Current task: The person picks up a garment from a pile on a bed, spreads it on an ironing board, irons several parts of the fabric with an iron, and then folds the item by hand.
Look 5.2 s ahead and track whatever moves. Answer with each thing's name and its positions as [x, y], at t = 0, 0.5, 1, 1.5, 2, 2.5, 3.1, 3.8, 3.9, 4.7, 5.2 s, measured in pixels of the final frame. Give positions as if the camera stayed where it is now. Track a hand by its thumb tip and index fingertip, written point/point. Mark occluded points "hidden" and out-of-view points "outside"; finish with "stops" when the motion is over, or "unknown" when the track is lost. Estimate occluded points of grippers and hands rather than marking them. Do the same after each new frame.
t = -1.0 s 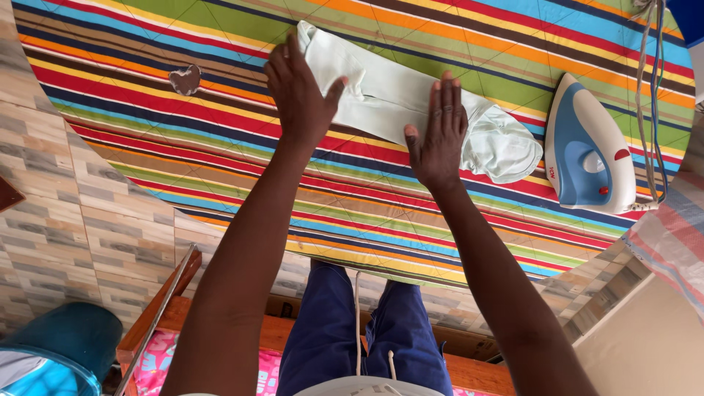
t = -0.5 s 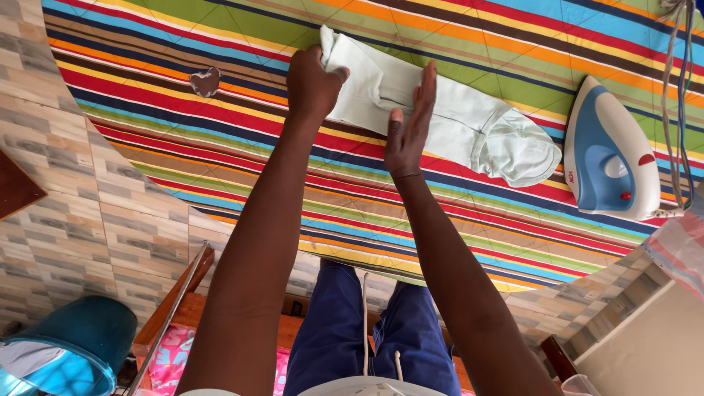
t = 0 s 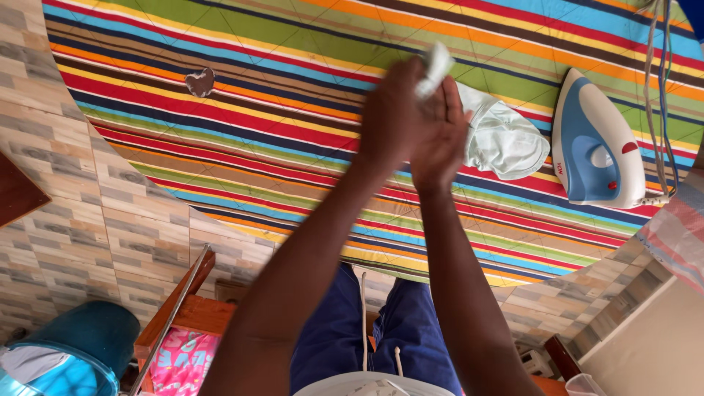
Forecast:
pale mint green garment: [475, 123] [474, 130] [466, 125] [397, 143] [412, 139] [418, 140] [421, 141] [416, 146] [422, 142] [417, 151] [375, 201]
left hand: [440, 96]/[424, 69] [477, 153]/[476, 133] [432, 101]/[408, 82] [358, 141]/[336, 131] [375, 142]/[346, 127] [379, 153]/[372, 113] [403, 153]/[387, 114] [397, 155]/[379, 114] [400, 147]/[382, 104] [397, 170]/[408, 139] [355, 218]/[350, 190]
right hand: [473, 115]/[450, 77] [519, 154]/[502, 126] [491, 147]/[499, 120] [427, 153]/[428, 133] [456, 142]/[462, 119] [460, 143]/[468, 118] [453, 139]/[474, 117] [404, 147]/[417, 114] [419, 156]/[437, 128] [434, 176]/[425, 166] [391, 223]/[421, 188]

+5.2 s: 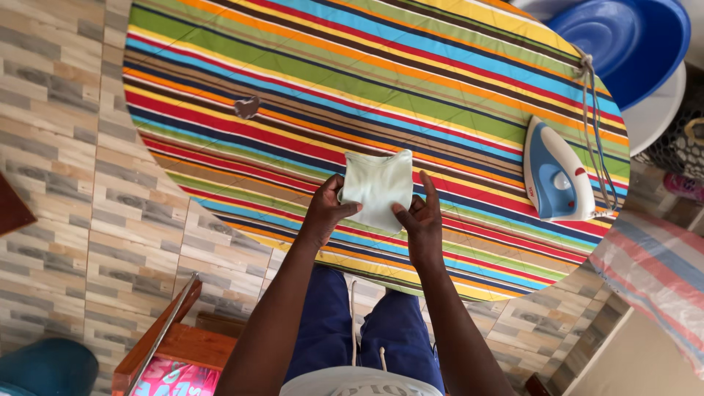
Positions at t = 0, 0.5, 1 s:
pale mint green garment: [377, 190] [334, 239] [311, 350]
left hand: [360, 206]/[354, 182] [320, 271]/[319, 241] [313, 350]/[287, 329]
right hand: [393, 208]/[417, 178] [354, 266]/[356, 246] [330, 371]/[322, 355]

